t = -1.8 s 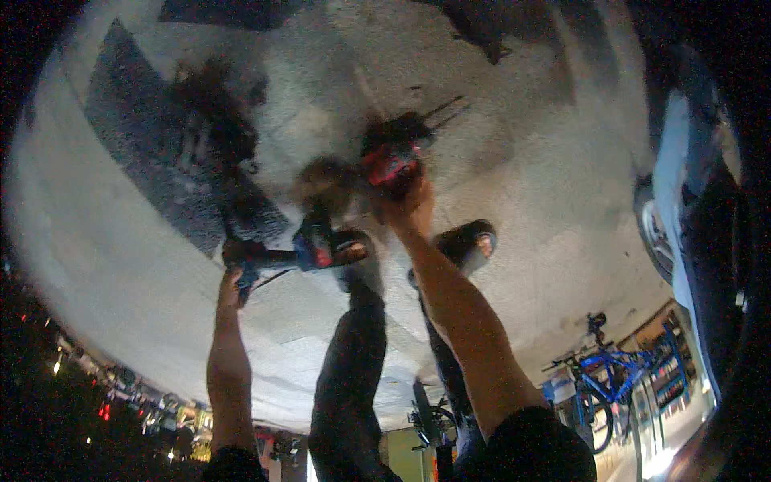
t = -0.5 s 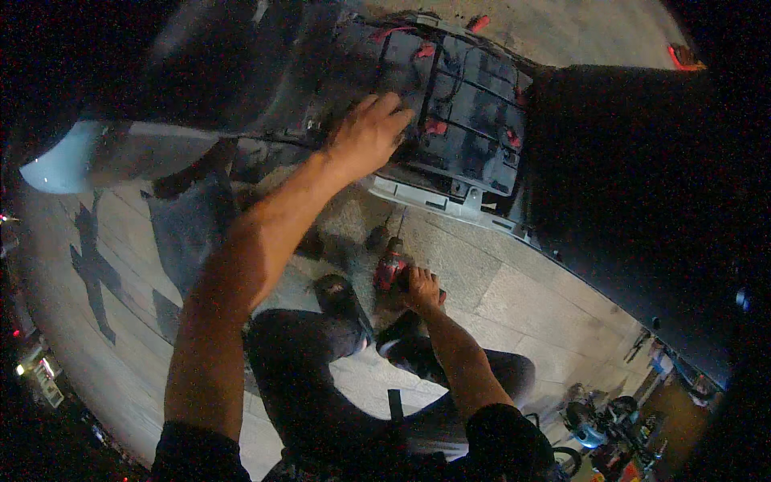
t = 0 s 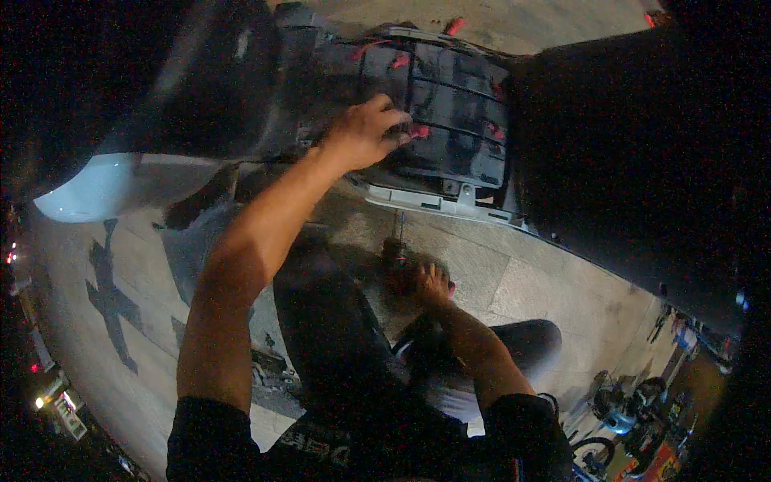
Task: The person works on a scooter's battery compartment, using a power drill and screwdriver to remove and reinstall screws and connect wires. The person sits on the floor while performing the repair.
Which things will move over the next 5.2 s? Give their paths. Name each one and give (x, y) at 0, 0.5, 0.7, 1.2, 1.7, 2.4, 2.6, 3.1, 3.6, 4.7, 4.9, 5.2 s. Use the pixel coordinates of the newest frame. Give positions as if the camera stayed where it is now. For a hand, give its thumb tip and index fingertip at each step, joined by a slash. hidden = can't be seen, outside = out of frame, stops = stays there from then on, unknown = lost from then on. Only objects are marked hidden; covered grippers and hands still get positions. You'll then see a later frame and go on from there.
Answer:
left hand: (405, 138)/(403, 123) (416, 125)/(408, 123) (406, 111)/(402, 108) (383, 132)/(390, 122) (380, 127)/(384, 125) (381, 128)/(385, 120) (382, 127)/(388, 116) (384, 130)/(390, 115) (388, 128)/(394, 110) (391, 122)/(393, 110) (392, 122)/(393, 112) (399, 120)/(401, 110)
right hand: (417, 286)/(422, 262) (461, 179)/(462, 168) (478, 131)/(482, 125) (486, 145)/(490, 139) (482, 143)/(485, 141) (481, 138)/(482, 132) (482, 140)/(484, 135) (477, 134)/(483, 132) (488, 134)/(495, 125) (485, 130)/(489, 121) (487, 123)/(491, 116) (518, 119)/(516, 130)

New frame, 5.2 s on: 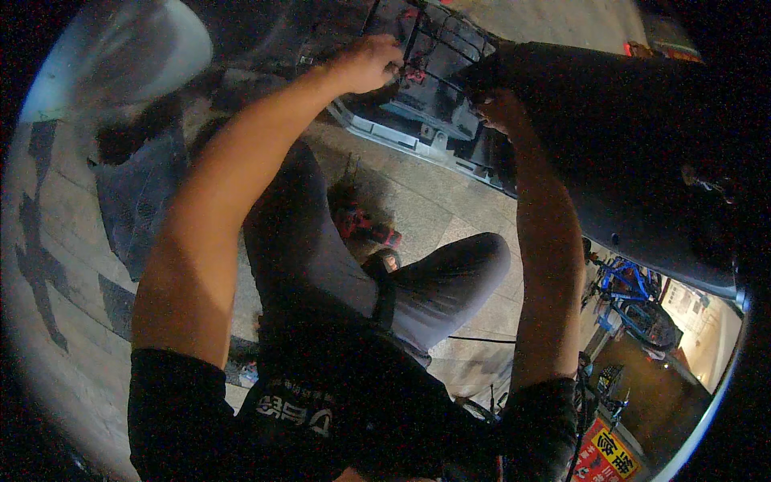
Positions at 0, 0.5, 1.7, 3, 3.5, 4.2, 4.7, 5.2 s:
left hand: (391, 72)/(396, 63) (379, 71)/(387, 64) (378, 74)/(384, 61) (542, 393)/(524, 384) (589, 326)/(582, 297) (669, 175)/(660, 161) (645, 102)/(641, 100) (648, 142)/(646, 142)
right hand: (481, 97)/(477, 106) (466, 107)/(470, 97) (453, 103)/(458, 85) (549, 426)/(550, 415) (582, 398)/(581, 389) (658, 276)/(655, 273) (652, 230)/(649, 230) (653, 238)/(651, 239)

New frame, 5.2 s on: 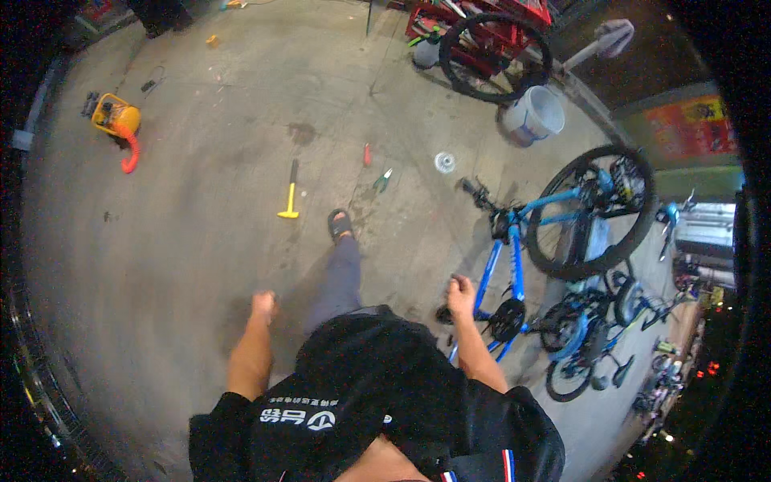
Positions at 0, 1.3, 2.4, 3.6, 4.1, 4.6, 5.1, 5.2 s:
red-handled screwdriver: (367, 153) (367, 154) (283, 427) outside outside outside outside outside
left hand: (273, 294)/(275, 295) (380, 163)/(373, 167) (416, 389)/(416, 385) (492, 476)/(489, 473) outside outside outside outside
right hand: (451, 280)/(451, 276) (442, 105)/(441, 106) (276, 420)/(280, 414) outside outside outside outside outside

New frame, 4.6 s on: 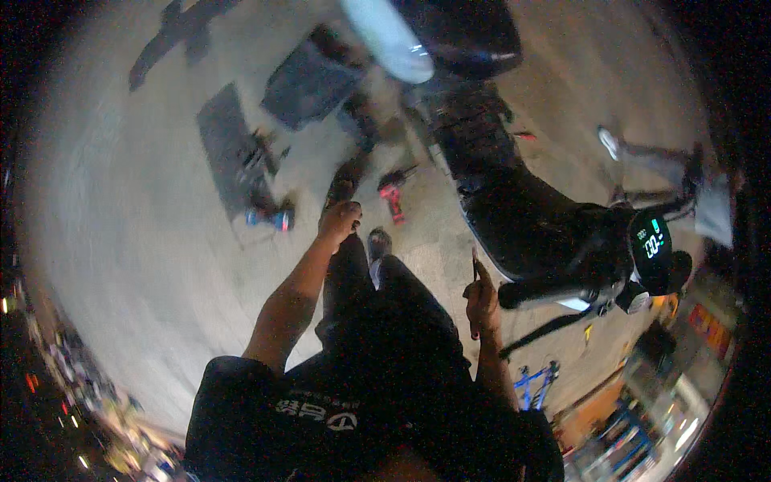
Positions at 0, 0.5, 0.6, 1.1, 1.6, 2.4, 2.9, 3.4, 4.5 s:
red-handled screwdriver: (475, 295) (448, 212) (449, 190) (458, 153) (464, 152) (468, 148) (472, 142) (469, 148) (462, 151)
left hand: (357, 208)/(358, 208) (431, 136)/(435, 129) (438, 128)/(444, 122) (445, 118)/(453, 117) (447, 118)/(455, 117) stops
right hand: (475, 285)/(475, 265) (447, 212)/(455, 197) (447, 193)/(454, 180) (453, 147)/(457, 132) (461, 142)/(460, 132) (462, 137)/(461, 129) (459, 131)/(460, 127) (463, 139)/(461, 129) (460, 132)/(455, 133)

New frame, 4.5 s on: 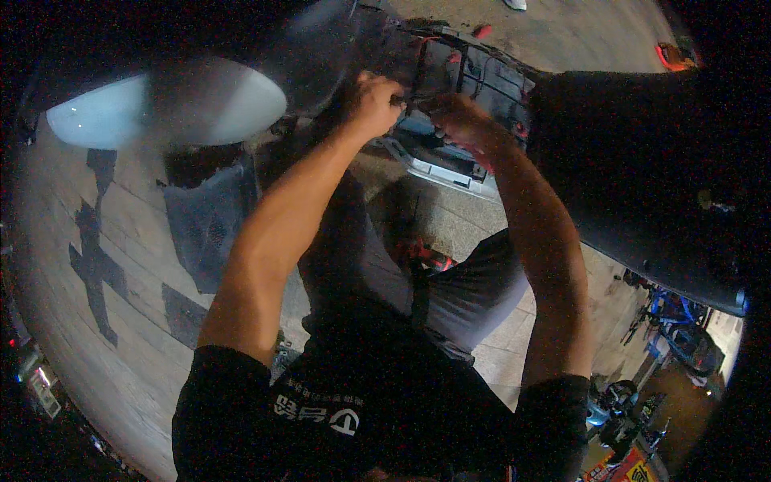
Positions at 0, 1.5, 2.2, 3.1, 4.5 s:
red-handled screwdriver: (458, 133) (444, 132) (491, 152) (494, 159) (486, 156)
left hand: (402, 106)/(400, 92) (394, 107)/(390, 100) (391, 111)/(389, 96) (398, 107)/(392, 92) (439, 121)/(437, 112)
right hand: (430, 108)/(425, 116) (424, 123)/(409, 113) (471, 132)/(453, 121) (469, 143)/(461, 126) (471, 143)/(468, 130)

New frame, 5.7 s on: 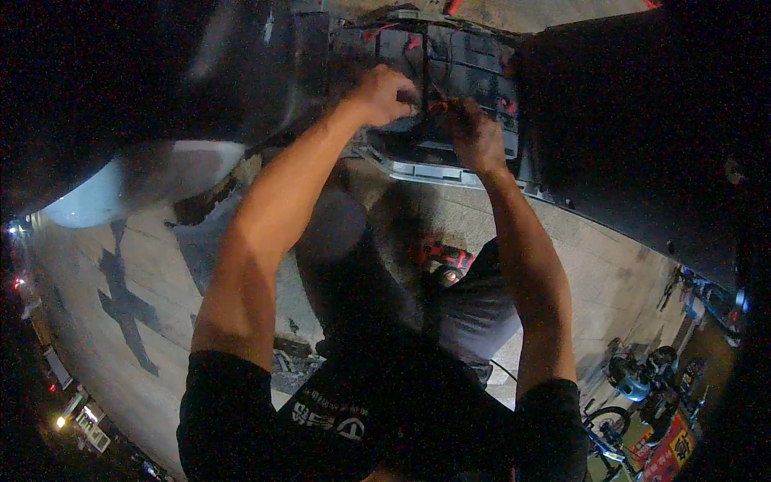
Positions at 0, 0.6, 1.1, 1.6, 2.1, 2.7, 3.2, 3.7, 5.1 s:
red-handled screwdriver: (472, 130) (485, 140) (485, 143) (495, 150) (504, 135) (514, 124) (511, 104) (475, 158) (494, 138)
left hand: (411, 110)/(410, 96) (408, 100)/(412, 90) (398, 98)/(409, 74) (402, 103)/(414, 85) (403, 101)/(414, 86) (403, 103)/(411, 86) (405, 103)/(413, 80) (405, 104)/(413, 73) (411, 94)/(408, 87)
right hand: (446, 114)/(447, 103) (452, 126)/(440, 112) (448, 121)/(441, 107) (465, 134)/(453, 117) (451, 116)/(441, 103) (454, 109)/(445, 99) (453, 107)/(444, 97) (448, 130)/(442, 114) (451, 118)/(455, 109)

